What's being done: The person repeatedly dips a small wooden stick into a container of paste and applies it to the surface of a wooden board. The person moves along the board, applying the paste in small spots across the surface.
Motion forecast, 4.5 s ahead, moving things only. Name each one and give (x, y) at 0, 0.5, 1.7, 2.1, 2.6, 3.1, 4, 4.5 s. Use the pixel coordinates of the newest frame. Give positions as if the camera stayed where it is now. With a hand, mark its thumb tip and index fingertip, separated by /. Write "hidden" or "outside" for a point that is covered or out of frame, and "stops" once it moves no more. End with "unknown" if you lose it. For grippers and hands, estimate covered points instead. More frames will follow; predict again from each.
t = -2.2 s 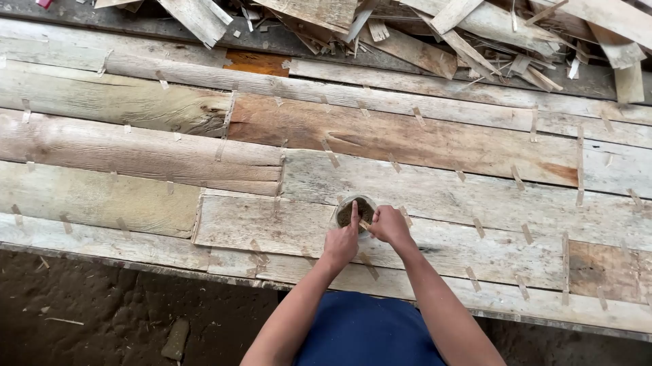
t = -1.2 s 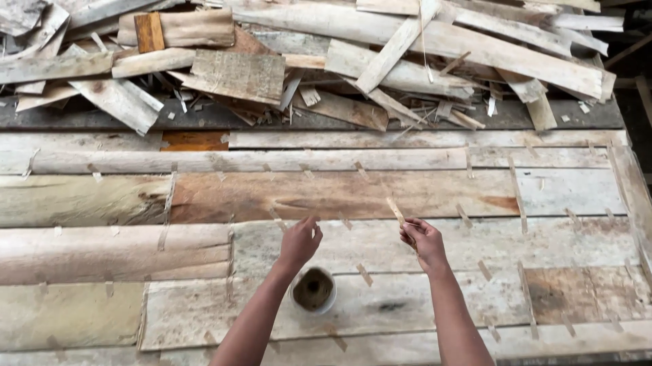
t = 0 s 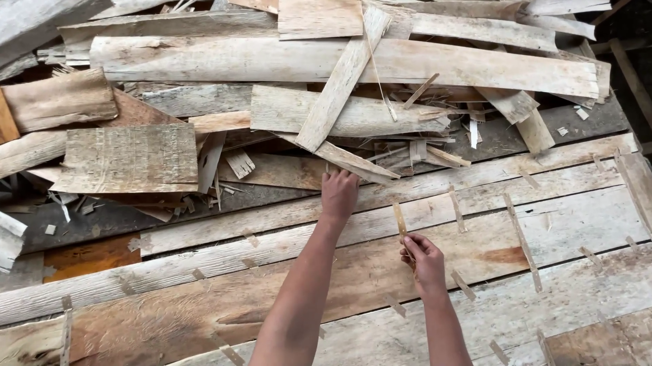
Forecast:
short tan tape strip: (400, 221) (365, 214) (365, 223) (364, 224) (405, 232) (434, 202) outside outside
left hand: (357, 180)/(355, 186) (333, 209)/(344, 193) (341, 239)/(358, 220) (348, 240)/(362, 223) (348, 245)/(363, 222) (350, 244)/(370, 228) outside/(342, 363) outside
right hand: (404, 239)/(405, 236) (373, 225)/(375, 222) (366, 227)/(369, 223) (364, 228)/(364, 226) (390, 227)/(395, 224) (425, 204)/(434, 193) outside outside

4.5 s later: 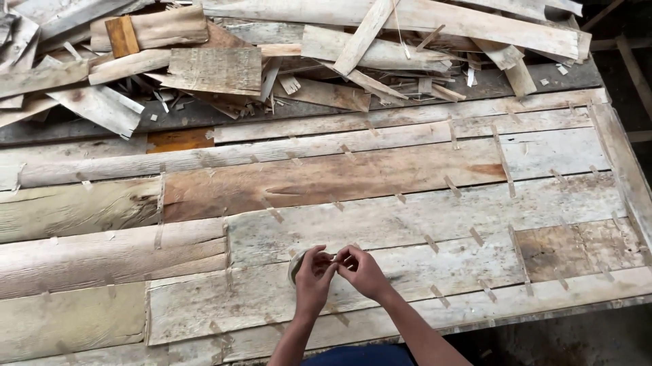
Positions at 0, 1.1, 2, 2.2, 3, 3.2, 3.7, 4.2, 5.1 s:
small plastic cup with brown contents: (303, 268) (303, 268) (303, 268) (303, 268) (303, 268) (303, 268) (303, 268) (303, 268) (377, 229)
short tan tape strip: (335, 259) (302, 285) (296, 269) (298, 267) (297, 270) (298, 273) (299, 272) (348, 242) (437, 186)
left hand: (335, 264)/(327, 248) (297, 282)/(287, 266) (285, 263)/(276, 253) (278, 261)/(268, 251) (292, 267)/(284, 252) (288, 268)/(281, 255) (297, 315)/(301, 276) (300, 301)/(297, 261) (364, 255)/(389, 233)
right hand: (334, 264)/(337, 264) (294, 288)/(302, 267) (306, 283)/(311, 271) (316, 272)/(316, 268) (302, 279)/(304, 272) (306, 280)/(308, 273) (311, 279)/(317, 273) (312, 273)/(315, 271) (444, 195)/(443, 195)

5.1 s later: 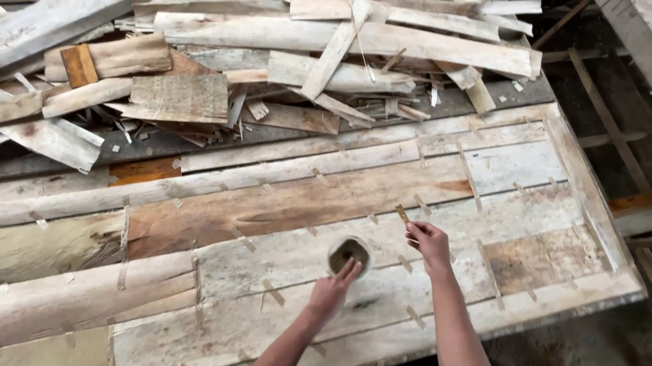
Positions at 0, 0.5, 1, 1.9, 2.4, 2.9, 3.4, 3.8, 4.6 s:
small plastic cup with brown contents: (349, 256) (375, 260) (369, 264) stops
short tan tape strip: (402, 215) (409, 149) (389, 140) (391, 145) (390, 147) (420, 163) (404, 218) (378, 247) (366, 268)
left hand: (336, 286)/(359, 263) (383, 230)/(378, 215) (375, 161)/(380, 143) (374, 165)/(388, 148) (379, 163)/(387, 149) (396, 162)/(401, 144) (403, 215)/(396, 202) (376, 245)/(363, 232) (381, 300)/(374, 262)
right hand: (408, 224)/(408, 224) (413, 156)/(412, 160) (393, 145)/(394, 147) (394, 148)/(393, 147) (392, 150)/(390, 150) (416, 165)/(418, 162) (405, 224)/(408, 212) (387, 250)/(389, 245) (379, 265)/(382, 260)

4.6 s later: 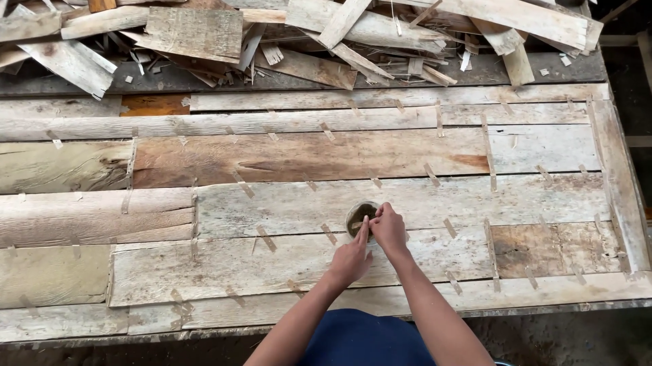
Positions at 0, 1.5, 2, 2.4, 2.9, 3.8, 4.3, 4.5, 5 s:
small plastic cup with brown contents: (364, 221) (364, 221) (364, 221) (364, 221) (364, 221) (364, 221) (354, 235) (308, 259) (136, 318)
short tan tape strip: (361, 224) (397, 129) (396, 133) (398, 125) (400, 151) (404, 203) (380, 232) (334, 253) (169, 313)
left hand: (370, 256)/(368, 219) (366, 167)/(370, 154) (376, 145)/(392, 126) (380, 141)/(394, 126) (376, 145)/(392, 122) (325, 200)/(331, 181) (298, 268)/(301, 261) (287, 269)/(287, 259) (118, 344)/(114, 331)
right hand: (374, 224)/(378, 219) (403, 135)/(412, 135) (399, 135)/(408, 135) (401, 126)/(398, 117) (398, 138)/(398, 131) (396, 199)/(394, 203) (370, 231)/(371, 224) (322, 255)/(322, 248) (157, 300)/(166, 295)

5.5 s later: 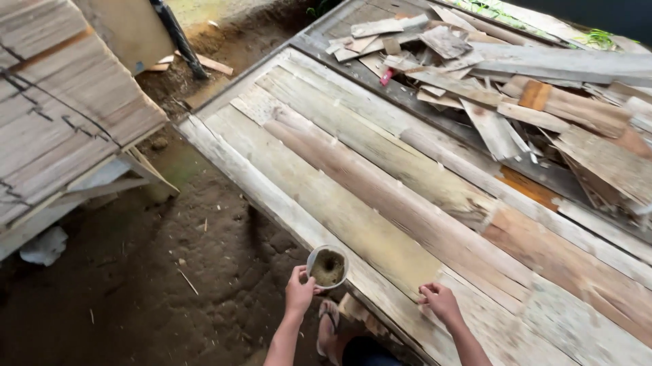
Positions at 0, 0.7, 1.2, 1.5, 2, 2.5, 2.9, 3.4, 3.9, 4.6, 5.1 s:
small plastic cup with brown contents: (327, 267) (289, 175) (315, 129) stops
short tan tape strip: (422, 296) (367, 218) (353, 142) (373, 83) hidden hidden hidden hidden hidden hidden hidden
long tan tape strip: hidden hidden (431, 71) (431, 71) (431, 68) (389, 57) (331, 110) (315, 129) (305, 146) (280, 155) (294, 155)
left hand: (312, 278)/(312, 271) (274, 179)/(275, 177) (302, 119)/(303, 121) (305, 107)/(313, 101) (302, 99)/(316, 87) (312, 103)/(317, 93) (327, 92)/(333, 97) (310, 94)/(313, 94) (295, 118)/(293, 119) (276, 146)/(277, 143) (290, 134)/(288, 139)
right hand: (422, 288)/(420, 291) (367, 211)/(364, 214) (356, 134)/(354, 138) (374, 79)/(373, 79) (420, 63)/(421, 75) (381, 59)/(380, 62) (318, 114)/(318, 116) (314, 146)/(314, 146) (311, 159)/(311, 162) (272, 151)/(279, 152) (289, 150)/(290, 153)

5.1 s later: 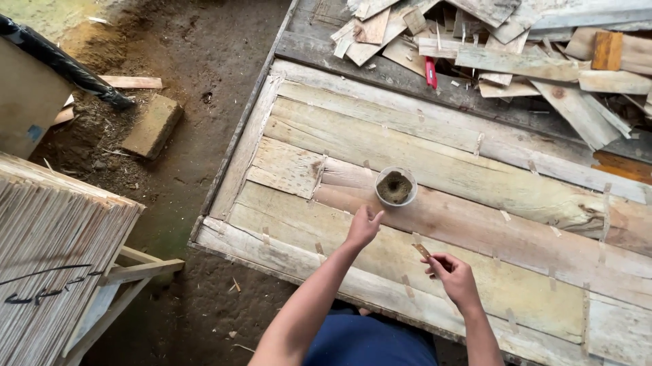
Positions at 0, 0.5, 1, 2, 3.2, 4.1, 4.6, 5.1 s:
small plastic cup with brown contents: (395, 187) (397, 195) (313, 207) (337, 171) stops
long tan tape strip: (424, 253) (444, 248) (321, 211) (315, 215) (280, 208) (280, 213) (279, 197) hidden
left hand: (383, 212)/(374, 212) (379, 201)/(378, 198) (294, 206)/(298, 201) (293, 223)/(307, 194) (241, 201)/(252, 185) (263, 199)/(276, 190) stops
right hand: (429, 260)/(424, 258) (446, 252)/(445, 248) (327, 217)/(328, 214) (315, 217)/(322, 214) (275, 197)/(281, 197) (271, 196)/(279, 198) (274, 196)/(276, 198) (269, 200)/(270, 196)

